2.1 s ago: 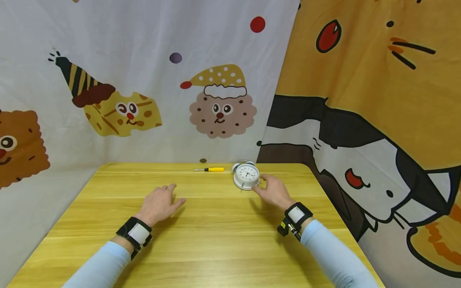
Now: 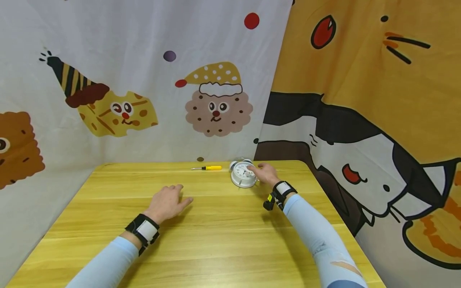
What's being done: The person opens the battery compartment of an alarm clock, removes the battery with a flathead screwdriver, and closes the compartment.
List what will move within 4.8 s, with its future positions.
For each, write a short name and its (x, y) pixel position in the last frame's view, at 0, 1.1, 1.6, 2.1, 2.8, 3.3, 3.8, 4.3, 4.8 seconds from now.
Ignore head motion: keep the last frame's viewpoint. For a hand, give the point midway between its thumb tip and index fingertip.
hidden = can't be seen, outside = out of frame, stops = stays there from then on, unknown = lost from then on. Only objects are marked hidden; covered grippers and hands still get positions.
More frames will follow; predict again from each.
white twin-bell alarm clock: (243, 174) (244, 174) (244, 174) (244, 174) (242, 175) (240, 176) (238, 178) (236, 180) (232, 184)
left hand: (187, 195) (192, 197) (195, 200) (195, 200) (197, 195) (197, 193) (198, 191) (201, 191) (204, 190)
right hand: (256, 166) (251, 167) (250, 168) (251, 168) (249, 169) (248, 170) (246, 172) (243, 175) (238, 179)

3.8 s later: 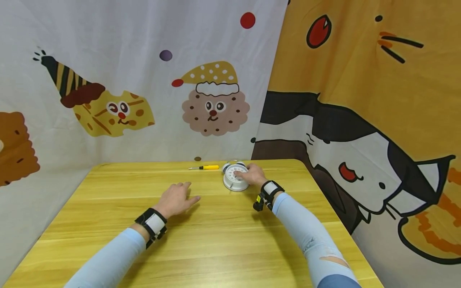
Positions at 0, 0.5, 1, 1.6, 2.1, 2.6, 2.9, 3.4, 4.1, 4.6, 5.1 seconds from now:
white twin-bell alarm clock: (236, 177) (233, 179) (229, 183) (224, 187) (220, 190) (217, 193) (214, 195) (212, 198) stops
left hand: (195, 191) (198, 191) (201, 190) (204, 188) (206, 188) (206, 191) (205, 195) (206, 198) (205, 198) (205, 199) (205, 195)
right hand: (243, 171) (240, 174) (235, 179) (229, 184) (226, 187) (222, 189) (220, 191) (219, 193) (220, 196) (219, 200) (219, 200)

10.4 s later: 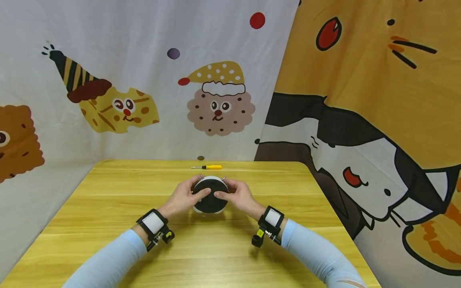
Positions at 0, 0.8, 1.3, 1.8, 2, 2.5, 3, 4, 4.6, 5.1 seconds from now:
left hand: (211, 187) (207, 185) (208, 189) (208, 192) (207, 193) (207, 194) (206, 195) (205, 197) (207, 196) (210, 198)

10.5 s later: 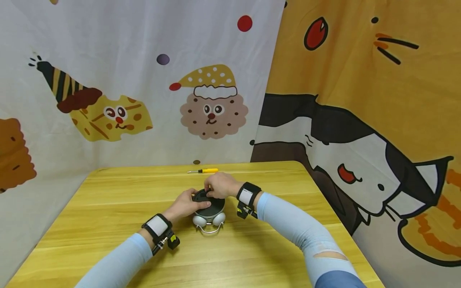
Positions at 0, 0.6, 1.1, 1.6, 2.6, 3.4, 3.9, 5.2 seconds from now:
small black battery cover: (205, 194) (204, 193) (205, 190) (207, 186) (216, 182) (223, 181) (226, 182) (235, 186)
right hand: (208, 195) (209, 193) (208, 190) (210, 188) (217, 183) (224, 182) (228, 183) (237, 187)

